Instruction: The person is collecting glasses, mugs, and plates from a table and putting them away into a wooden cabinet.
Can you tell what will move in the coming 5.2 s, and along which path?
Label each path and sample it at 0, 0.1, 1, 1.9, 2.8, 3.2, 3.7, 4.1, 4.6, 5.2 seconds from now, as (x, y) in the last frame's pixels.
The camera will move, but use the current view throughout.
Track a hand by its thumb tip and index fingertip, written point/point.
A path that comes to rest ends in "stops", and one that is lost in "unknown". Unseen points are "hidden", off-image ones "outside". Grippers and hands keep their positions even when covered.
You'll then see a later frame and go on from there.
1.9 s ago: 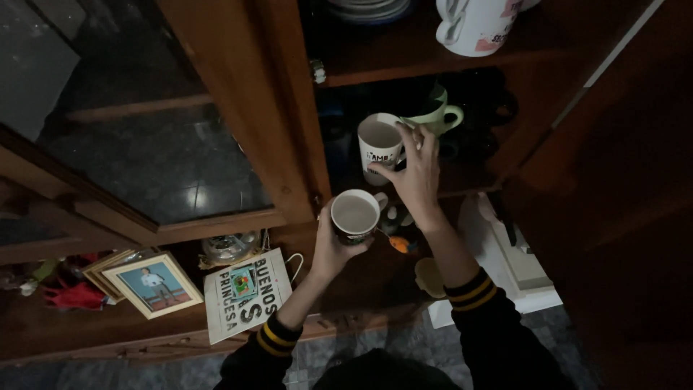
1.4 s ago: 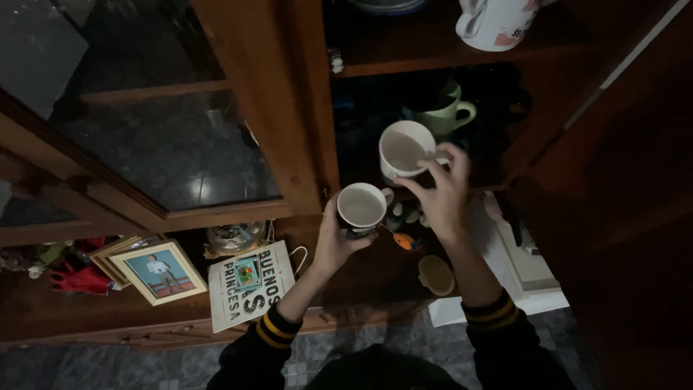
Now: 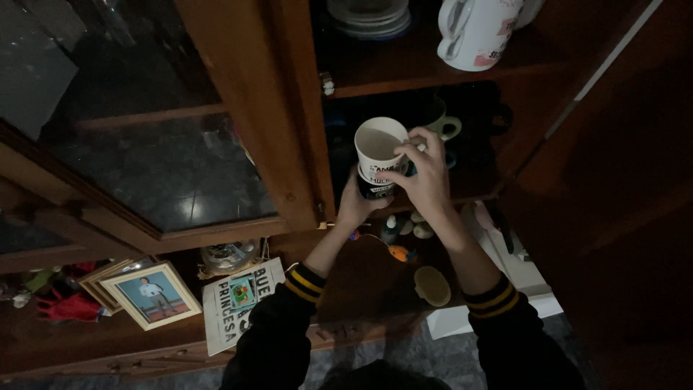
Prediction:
left hand: (392, 201)/(366, 162) (391, 201)/(366, 162) (390, 199)/(352, 166) (411, 286)/(409, 264) outside outside unknown
right hand: (379, 177)/(398, 156) (377, 175)/(397, 155) (373, 173)/(392, 147) (439, 282)/(452, 272) outside outside outside unknown

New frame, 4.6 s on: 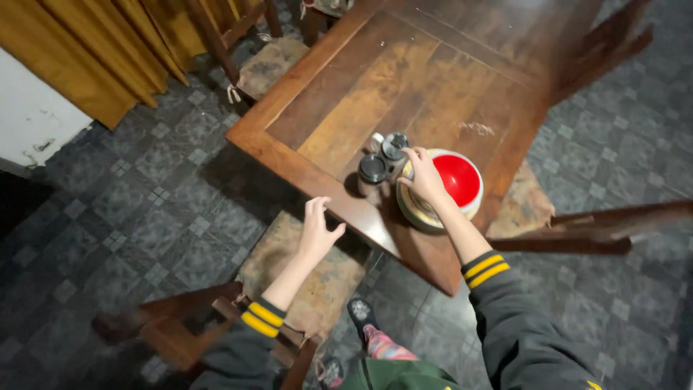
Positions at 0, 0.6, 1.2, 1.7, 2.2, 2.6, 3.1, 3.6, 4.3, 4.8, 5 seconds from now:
tall white travel mug with dark picture: (394, 155) (391, 144) (336, 152) outside outside outside outside outside hidden outside outside
glossy black travel mug lid: (395, 144) (394, 139) (348, 134) outside outside outside outside hidden outside outside hidden
pink patterned tumbler: (372, 180) (376, 171) (286, 226) outside outside outside outside outside outside outside outside
round black tumbler lid: (372, 169) (376, 162) (281, 223) outside outside outside outside outside hidden outside outside
left hand: (344, 225)/(328, 198) (390, 175)/(366, 150) (309, 238)/(267, 208) outside outside outside outside outside unknown
right hand: (398, 180)/(403, 149) (387, 157)/(395, 120) (345, 164)/(338, 111) outside outside outside outside unknown

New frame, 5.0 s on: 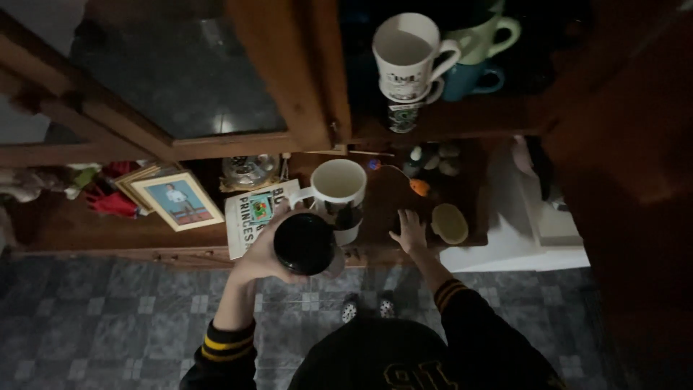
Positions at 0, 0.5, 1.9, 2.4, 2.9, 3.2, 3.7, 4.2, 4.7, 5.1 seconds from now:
tall white travel mug with dark picture: (340, 198) (394, 195) outside outside stops
pink patterned tumbler: (312, 250) (339, 248) (309, 207) (312, 183) (356, 159) (347, 175) (315, 193) (329, 177) (372, 145) (406, 106)
round black tumbler lid: (304, 244) (335, 229) (300, 175) (300, 149) (341, 143) (336, 134) (305, 152) (316, 136) (342, 112) (246, 91)
left hand: (304, 281)/(312, 217) (324, 260)/(356, 196) (327, 201)/(314, 129) (332, 173)/(315, 109) (375, 164)/(366, 70) (367, 147)/(352, 78) (345, 167)/(329, 99) (353, 152)/(337, 82) (382, 128)/(363, 51) (320, 96)/(272, 29)
right hand: (389, 233)/(401, 209) (390, 223)/(407, 172) outside outside (352, 179)/(402, 95) outside outside outside (378, 187)/(400, 114) (395, 145)/(441, 88)

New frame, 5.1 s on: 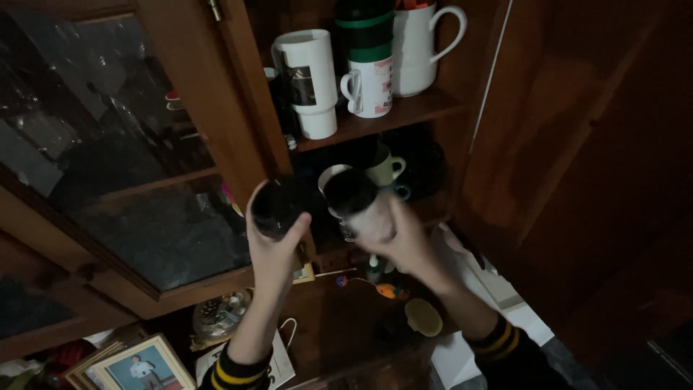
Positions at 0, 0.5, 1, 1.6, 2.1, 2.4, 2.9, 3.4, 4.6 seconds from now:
tall white travel mug with dark picture: (307, 83) (307, 83) (307, 83) (307, 83) (307, 83) (307, 83) (307, 83) (307, 83) (345, 275)
pink patterned tumbler: (362, 207) (417, 65) (411, 63) (411, 82) stops
round black tumbler lid: (279, 208) (291, 242) (306, 247) (355, 250) (386, 300) (380, 325) (381, 323) (397, 316) (397, 316)
left hand: (307, 215)/(268, 185) (311, 252)/(285, 221) (323, 260)/(302, 229) (360, 266)/(353, 234) (372, 330)/(357, 310) (346, 382)/(347, 378) outside/(335, 373) (339, 164)/(322, 131) (363, 300)/(324, 250)
right hand: (361, 241)/(379, 198) (396, 90)/(437, 50) (388, 92)/(443, 47) (374, 268)/(360, 242) (390, 318)/(390, 302) (383, 338)/(384, 328) (375, 332)/(375, 314) (341, 111)/(360, 81) (363, 294)/(365, 272)

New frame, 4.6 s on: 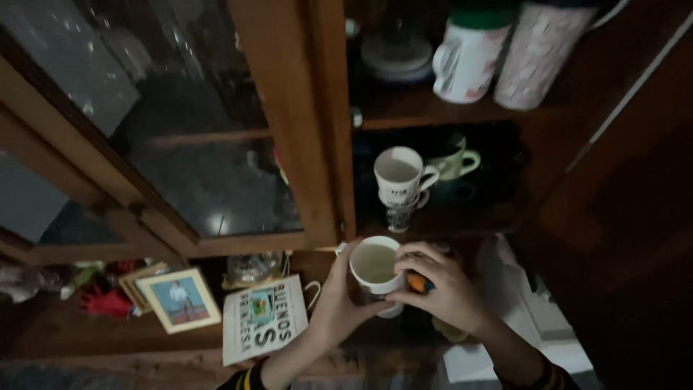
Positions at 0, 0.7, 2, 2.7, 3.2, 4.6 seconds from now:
tall white travel mug with dark picture: (378, 273) (355, 304) (362, 295) stops
pink patterned tumbler: (538, 54) (538, 54) (538, 54) (620, 20) (624, 99) (384, 316)
heart-handled mug holding a green cup: (470, 54) (470, 54) (470, 54) (520, 30) (561, 86) (314, 302)
left hand: (391, 303)/(360, 239) (337, 347)/(319, 326) (439, 109)/(413, 79) (476, 71)/(446, 43) (471, 113)/(417, 116) (323, 331)/(307, 318)
right hand: (392, 297)/(400, 274) (360, 319)/(366, 317) (445, 207)/(452, 197) (507, 70)/(609, 12) (519, 138)/(627, 88) (371, 329)/(385, 311)

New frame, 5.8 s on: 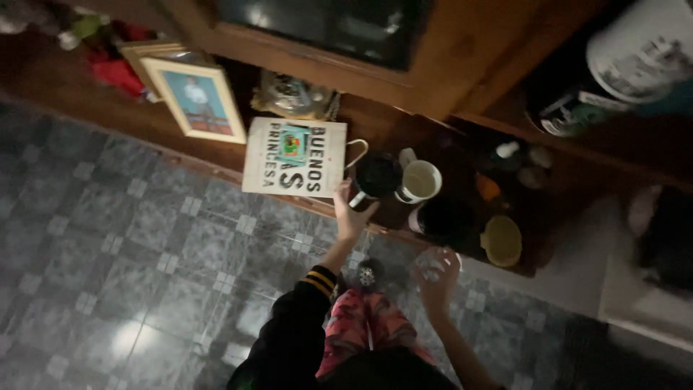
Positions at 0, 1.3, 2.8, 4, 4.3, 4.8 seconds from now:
left hand: (377, 201)/(350, 182) outside outside outside outside outside
right hand: (414, 263)/(444, 244) outside outside outside outside outside

